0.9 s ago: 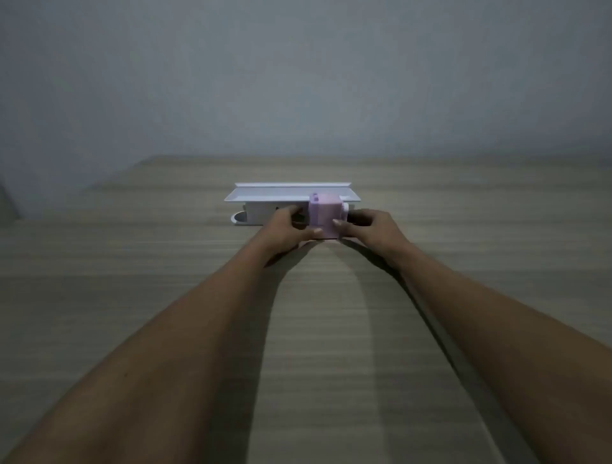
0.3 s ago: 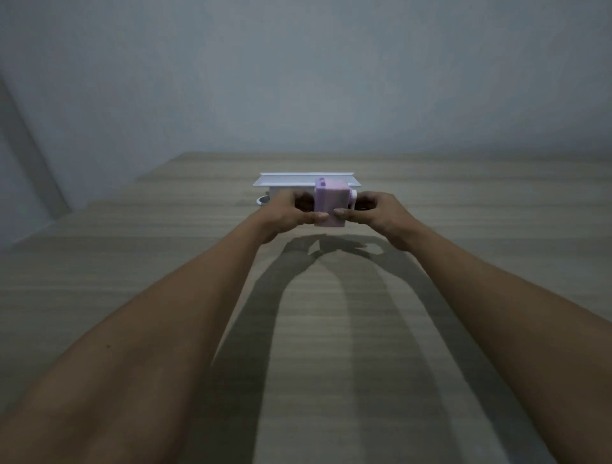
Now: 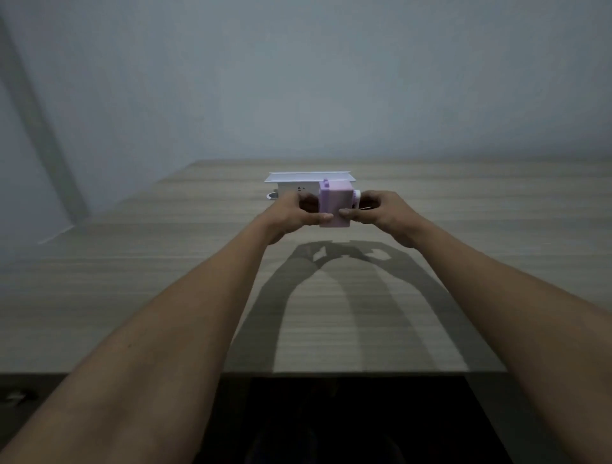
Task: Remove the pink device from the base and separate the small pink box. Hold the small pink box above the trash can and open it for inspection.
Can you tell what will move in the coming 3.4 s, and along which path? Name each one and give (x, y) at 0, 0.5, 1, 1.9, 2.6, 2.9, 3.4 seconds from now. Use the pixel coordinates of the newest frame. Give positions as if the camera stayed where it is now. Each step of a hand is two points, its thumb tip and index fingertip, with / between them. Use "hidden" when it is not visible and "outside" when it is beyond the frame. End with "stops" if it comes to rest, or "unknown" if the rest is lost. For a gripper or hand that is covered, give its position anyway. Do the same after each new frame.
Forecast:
pink pencil sharpener: (337, 203) (340, 234) stops
small pink shavings box: hidden hidden hidden (285, 252) (404, 214) (526, 208) outside
left hand: (329, 220)/(326, 208) (332, 252)/(328, 237) (334, 252)/(329, 238) (278, 259)/(277, 245) (395, 222)/(388, 204) (514, 216)/(506, 200) outside
right hand: (343, 215)/(345, 206) (349, 247)/(350, 235) (347, 248)/(348, 234) (344, 258)/(351, 228) (451, 227)/(447, 204) (566, 232)/(554, 206) outside

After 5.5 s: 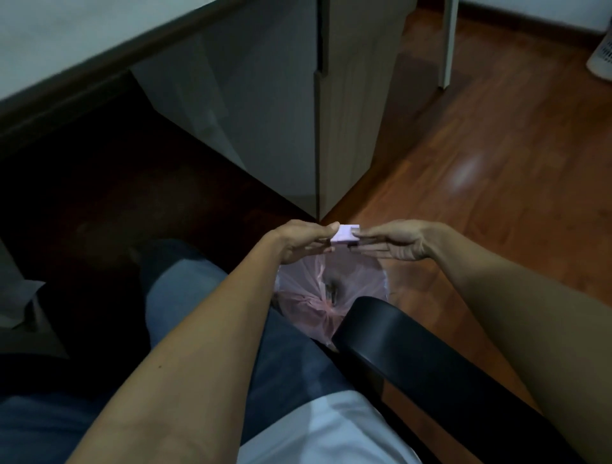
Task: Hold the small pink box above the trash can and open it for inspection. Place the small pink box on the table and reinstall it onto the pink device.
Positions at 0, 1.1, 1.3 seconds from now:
small pink shavings box: (345, 234) outside outside
left hand: (339, 228)/(334, 236) outside outside
right hand: (357, 242)/(355, 240) outside outside

